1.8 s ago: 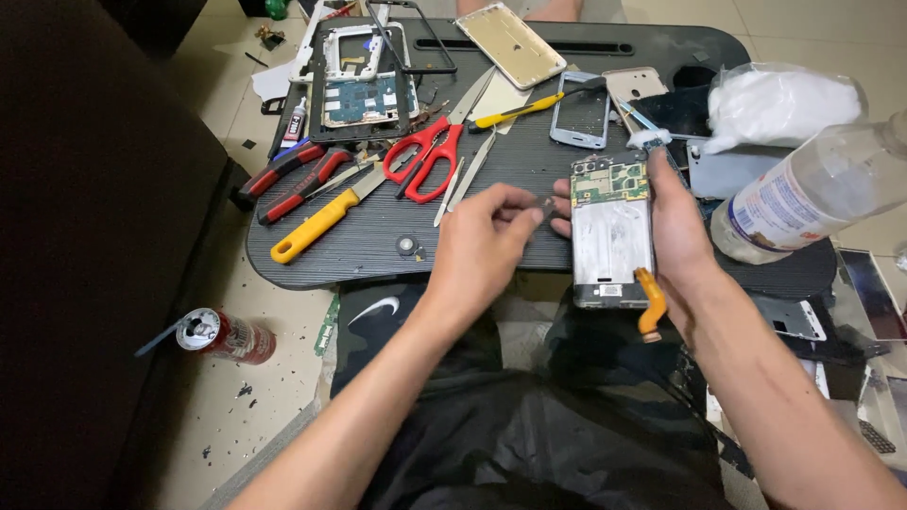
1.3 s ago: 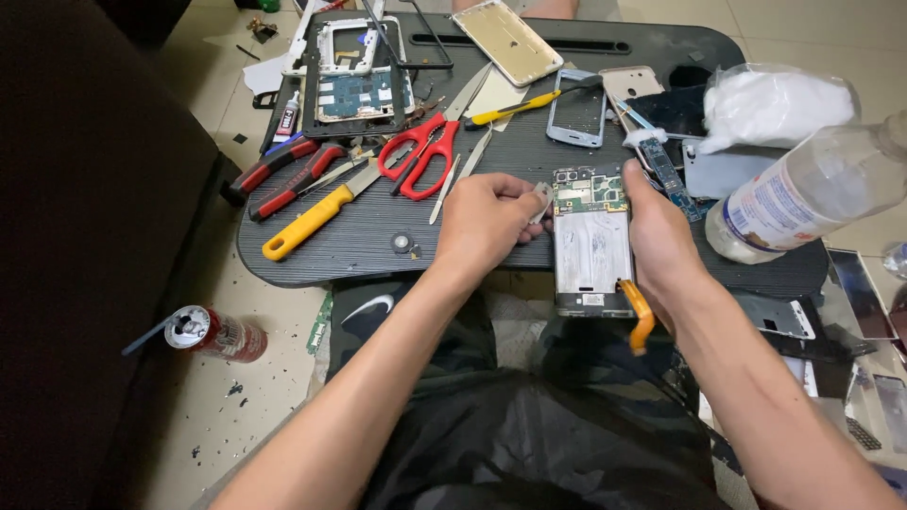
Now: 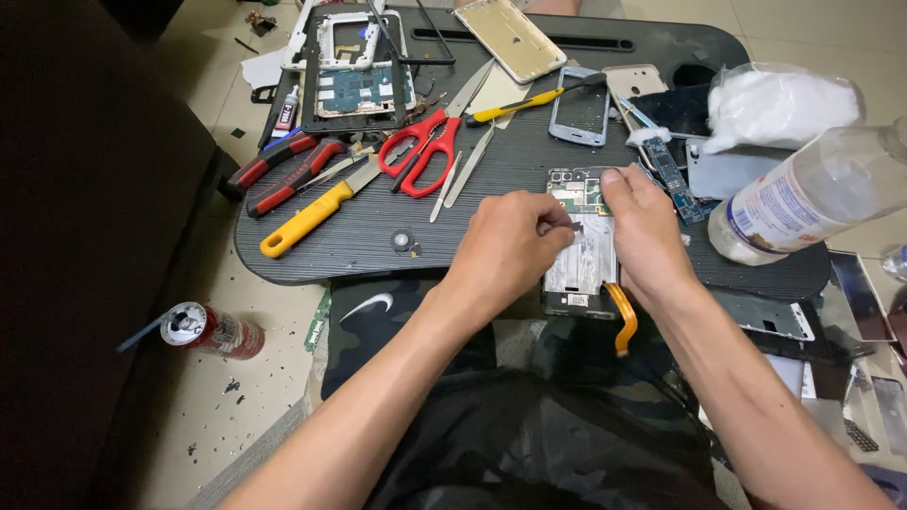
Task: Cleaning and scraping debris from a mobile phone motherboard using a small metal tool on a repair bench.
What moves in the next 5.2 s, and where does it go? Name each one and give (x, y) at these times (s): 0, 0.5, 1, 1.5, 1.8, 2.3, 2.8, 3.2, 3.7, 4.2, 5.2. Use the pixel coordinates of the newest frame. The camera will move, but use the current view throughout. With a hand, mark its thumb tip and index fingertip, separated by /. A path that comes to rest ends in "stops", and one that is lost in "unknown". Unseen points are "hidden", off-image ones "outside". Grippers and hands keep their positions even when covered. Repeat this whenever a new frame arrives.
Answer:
right hand: (598, 169)/(602, 160) (601, 173)/(591, 166) (608, 177)/(598, 173) (610, 176)/(595, 175) (609, 173)/(597, 172) (609, 171)/(593, 172) (608, 173)/(590, 174) (610, 176)/(592, 177) (609, 173)/(592, 177) (612, 172)/(600, 174) (613, 172)/(608, 169)

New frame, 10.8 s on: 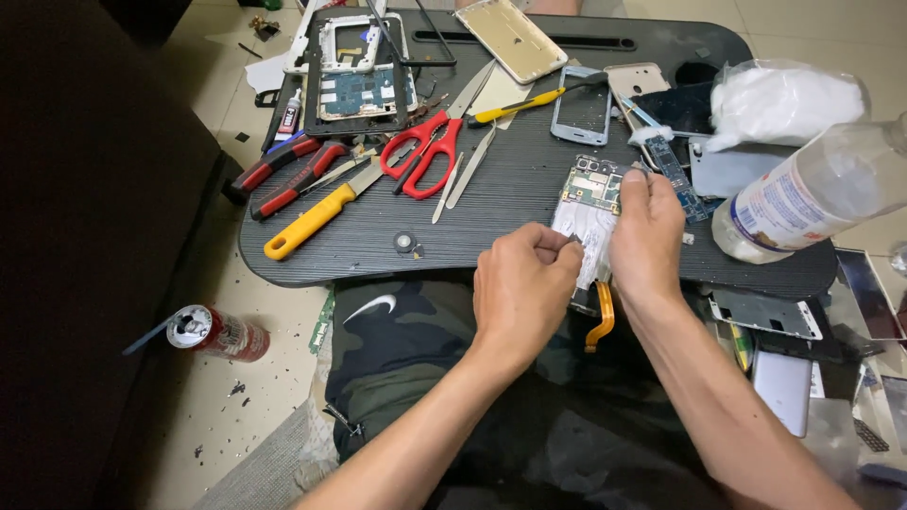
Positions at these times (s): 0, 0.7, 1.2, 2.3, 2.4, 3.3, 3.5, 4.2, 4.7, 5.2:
opened phone with orange flex cable: (587, 231) (586, 232) (586, 232) (591, 208) (590, 207) (586, 207) (586, 206) (584, 212) stops
razor blade: (574, 241) (573, 242) (571, 241) (505, 197) stops
curved metal tweezers: (472, 167) (472, 167) (472, 167) (472, 167) (472, 167) (498, 136) (507, 79) (587, 219) (574, 217) (582, 223)
left hand: (571, 256)/(565, 256) (571, 255)/(565, 255) (568, 252)/(566, 254) (456, 189)/(452, 176) (450, 188)/(451, 176) (475, 164)/(462, 154) (486, 123)/(477, 121) (557, 229)/(538, 239) (555, 226)/(531, 235) (559, 230)/(536, 242)
right hand: (635, 173)/(614, 178) (631, 175)/(613, 179) (631, 174)/(614, 181) (608, 163)/(618, 147) (610, 160)/(618, 142) (617, 151)/(612, 139) (618, 148)/(614, 134) (612, 157)/(613, 147) stops

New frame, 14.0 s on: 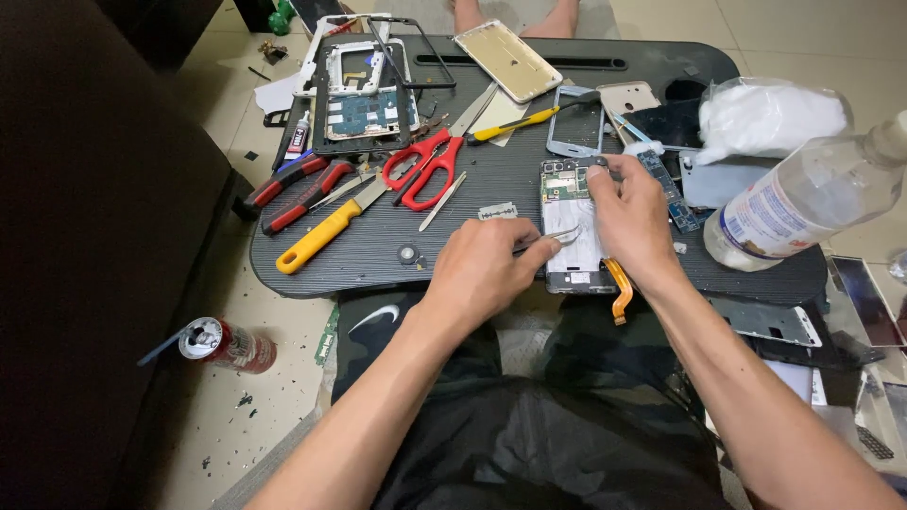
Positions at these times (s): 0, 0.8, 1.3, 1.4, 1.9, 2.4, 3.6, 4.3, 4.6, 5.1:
curved metal tweezers: (553, 237) (551, 233) (554, 233) (554, 233) (553, 234) (550, 232) (557, 231) (557, 234) (554, 228) (538, 222)
left hand: (549, 245)/(535, 253) (549, 242)/(532, 245) (551, 242)/(534, 250) (551, 240)/(536, 249) (547, 241)/(534, 250) (545, 239)/(532, 246) (553, 241)/(537, 251) (548, 240)/(534, 249) (551, 237)/(534, 245) (523, 233)/(515, 237)

